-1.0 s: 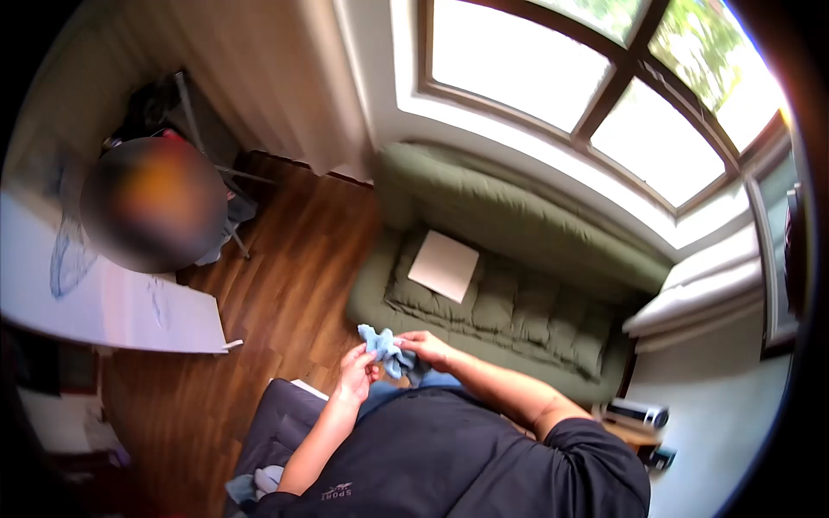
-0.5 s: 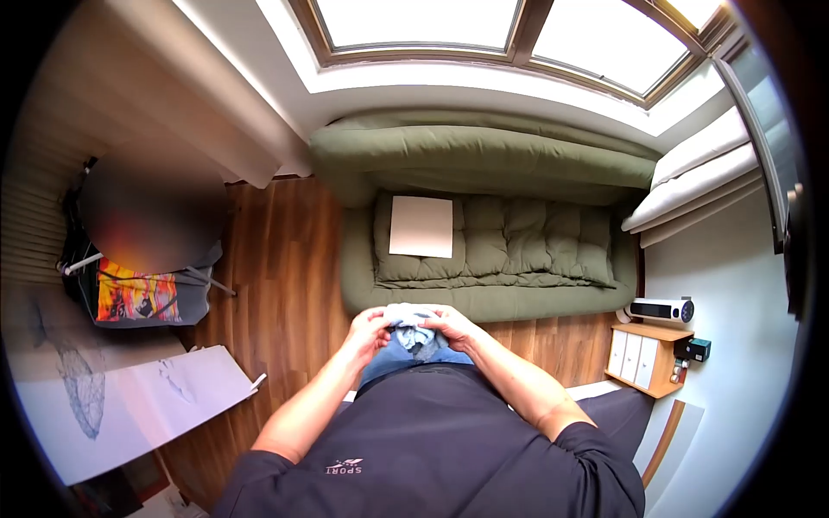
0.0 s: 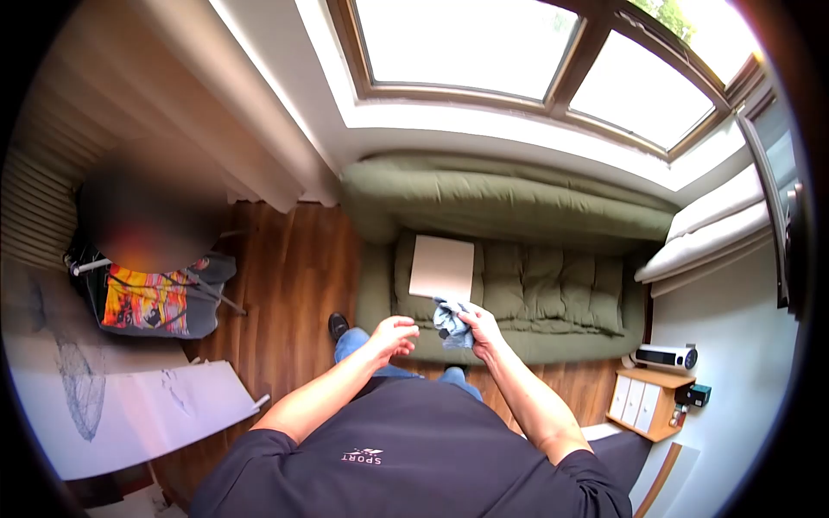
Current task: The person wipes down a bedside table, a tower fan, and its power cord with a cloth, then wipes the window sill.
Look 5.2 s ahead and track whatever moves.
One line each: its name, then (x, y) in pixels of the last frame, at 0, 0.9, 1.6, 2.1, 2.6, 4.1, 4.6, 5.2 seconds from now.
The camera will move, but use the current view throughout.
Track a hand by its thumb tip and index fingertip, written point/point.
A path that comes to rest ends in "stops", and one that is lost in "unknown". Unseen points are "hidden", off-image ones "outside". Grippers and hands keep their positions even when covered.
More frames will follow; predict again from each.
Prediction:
light blue cloth: (452, 321) (388, 104) (416, 106) (431, 105) (564, 128) (610, 145) (619, 146) (668, 168)
left hand: (414, 323)/(412, 319) (280, 281)/(282, 283) (285, 276)/(287, 277) (357, 184)/(358, 180) (455, 112)/(451, 105) (450, 110)/(446, 105) (541, 120)/(533, 119) (539, 121)/(532, 121)
right hand: (456, 308)/(450, 299) (388, 111)/(386, 103) (419, 110)/(419, 109) (428, 115)/(430, 108) (562, 131)/(563, 133) (607, 148)/(608, 141) (630, 156)/(630, 152) (666, 173)/(667, 174)

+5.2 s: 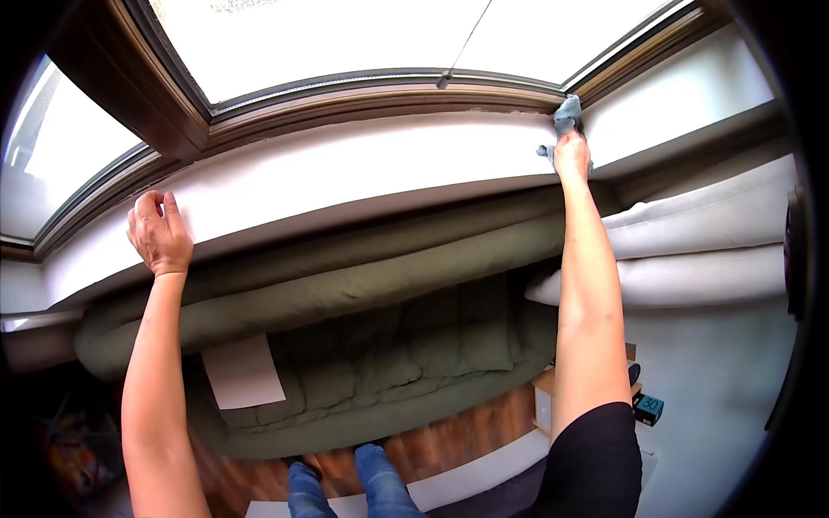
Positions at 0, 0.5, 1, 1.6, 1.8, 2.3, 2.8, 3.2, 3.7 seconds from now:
light blue cloth: (566, 124) (588, 163) (561, 127) (530, 121) (292, 168) (199, 169) (69, 248) (44, 275) (108, 444)
left hand: (168, 189)/(162, 195) (171, 191)/(164, 196) (172, 190)/(167, 196) (169, 191)/(166, 193) (167, 193)/(165, 197) (134, 242)/(124, 235) unknown
right hand: (563, 136)/(564, 135) (604, 136)/(614, 139) (529, 135)/(522, 121) (498, 138)/(487, 124) (348, 178)/(328, 163) (197, 191)/(197, 179) (74, 261)/(69, 247) (50, 294)/(44, 279) (105, 443)/(98, 428)

